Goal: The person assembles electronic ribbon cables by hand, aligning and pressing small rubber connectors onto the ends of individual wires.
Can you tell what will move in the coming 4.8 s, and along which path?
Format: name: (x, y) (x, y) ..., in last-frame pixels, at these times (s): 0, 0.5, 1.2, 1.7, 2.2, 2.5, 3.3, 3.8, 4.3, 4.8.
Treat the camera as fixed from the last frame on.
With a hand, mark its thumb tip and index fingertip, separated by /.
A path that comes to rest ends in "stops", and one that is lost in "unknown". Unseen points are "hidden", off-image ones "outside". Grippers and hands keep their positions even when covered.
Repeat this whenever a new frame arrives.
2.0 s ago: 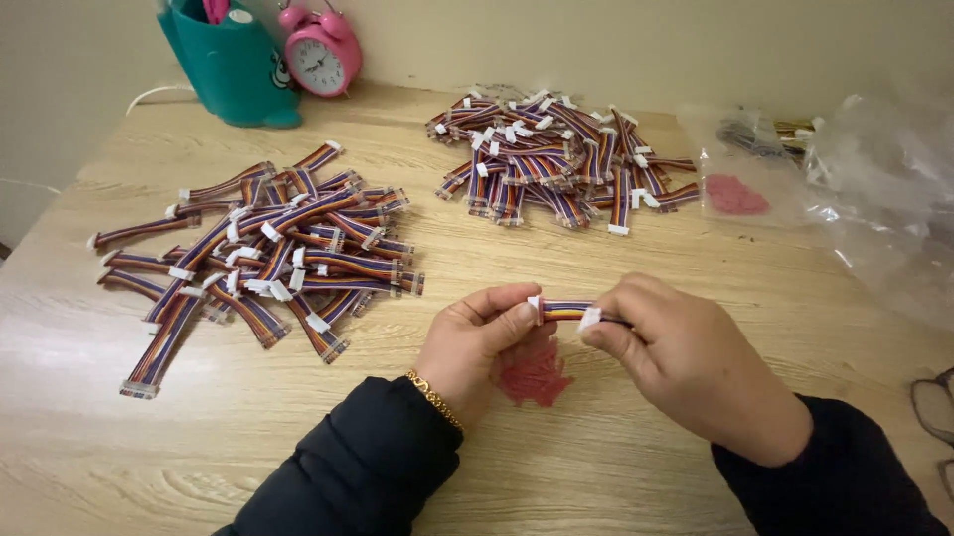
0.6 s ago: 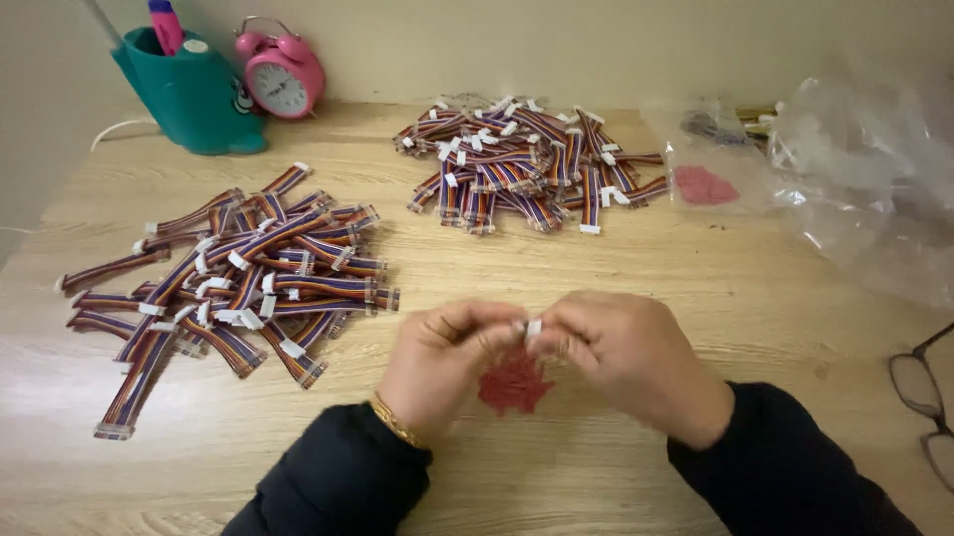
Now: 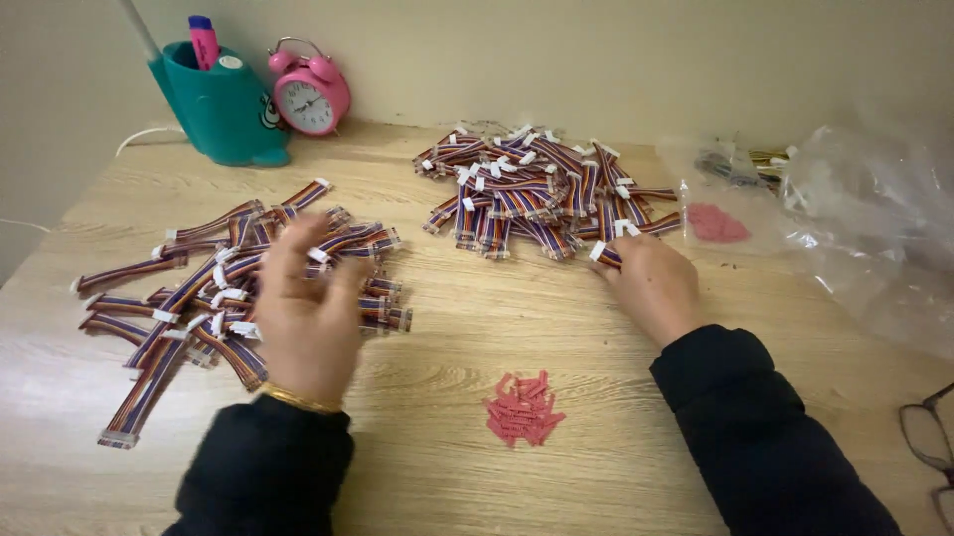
ribbon cable with thick white connector: (610, 256) (588, 372) (569, 336) (576, 326) (522, 379) (504, 391) (566, 320) (548, 337) (541, 346) (540, 351)
striped ribbon cable with white connector: (632, 234) (543, 360) (515, 333) (478, 289) (480, 291) (483, 296) (493, 306) (516, 332) (542, 311) (542, 312)
left hand: (362, 268)/(327, 224) (538, 359)/(534, 336) (489, 314)/(496, 313) (431, 288)/(438, 291) (433, 290)/(438, 288) (437, 294)/(441, 290) (455, 303)/(461, 298) (511, 334)/(513, 322) (513, 351)/(514, 326) (508, 349)/(494, 313)
right hand: (596, 272)/(610, 261) (558, 374)/(548, 353) (535, 353)/(549, 365) (537, 346)/(544, 349) (539, 383)/(528, 380) (531, 383)/(520, 377) (530, 348)/(506, 323) (526, 340)/(505, 318) (527, 352)/(504, 324) (531, 356)/(503, 328)

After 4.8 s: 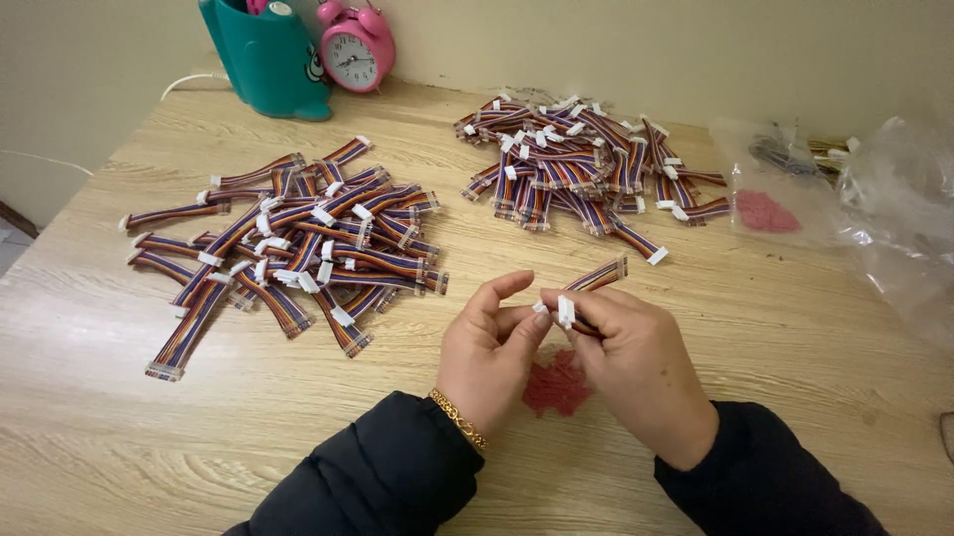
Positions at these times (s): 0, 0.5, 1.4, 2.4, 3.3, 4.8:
ribbon cable with thick white connector: (581, 322) (597, 323) (596, 330) (603, 342) (592, 324) (677, 245)
striped ribbon cable with white connector: (586, 283) (603, 286) (608, 292) (620, 302) (591, 309) (356, 188)
left hand: (546, 317)/(534, 281) (544, 317)/(542, 296) (545, 321)/(548, 311) (543, 320)/(555, 308) (551, 323)/(558, 315) (347, 211)/(322, 179)
right hand: (571, 326)/(546, 295) (558, 332)/(542, 306) (580, 337)/(545, 302) (574, 347)/(551, 297) (593, 327)/(613, 330) (654, 263)/(666, 238)

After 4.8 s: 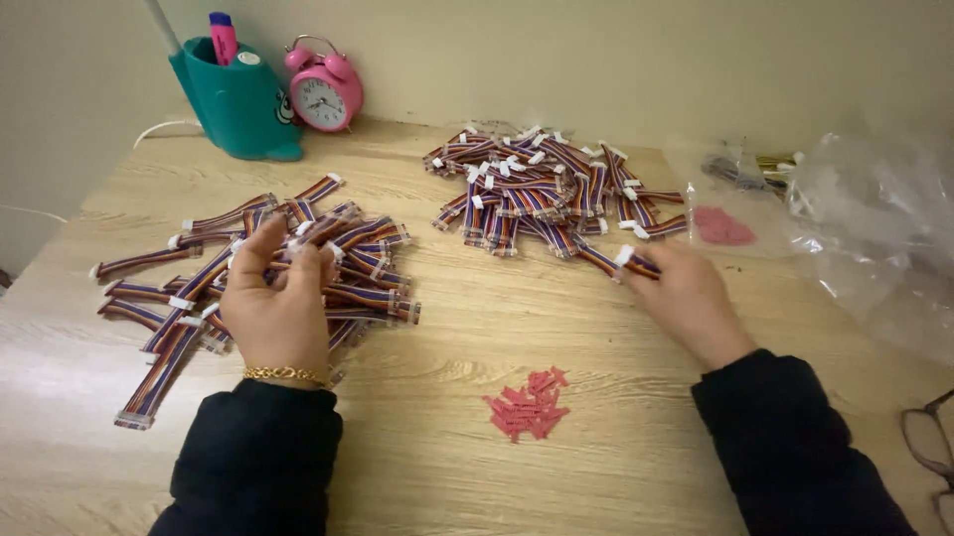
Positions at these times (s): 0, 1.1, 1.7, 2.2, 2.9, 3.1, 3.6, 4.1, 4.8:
ribbon cable with thick white connector: (638, 264) (633, 310) (600, 346) (587, 358) (573, 359) (573, 362) (586, 352) (570, 368) (562, 366)
striped ribbon cable with white connector: (599, 259) (549, 320) (571, 356) (544, 353) (492, 289) (502, 298) (506, 303) (531, 340) (532, 347)
left hand: (314, 251)/(289, 222) (494, 330)/(494, 328) (504, 333)/(519, 315) (526, 359)/(530, 338) (448, 294)/(448, 295) (459, 299)/(460, 299) (465, 304)/(465, 302) (507, 338)/(516, 333) (524, 350)/(515, 328)
right hand: (617, 282)/(628, 258) (594, 347)/(574, 321) (553, 363)/(562, 369) (545, 379)/(595, 384) (559, 382)/(568, 368) (563, 382)/(567, 372) (572, 364)/(560, 352) (587, 364)/(541, 345) (538, 371)/(523, 343)

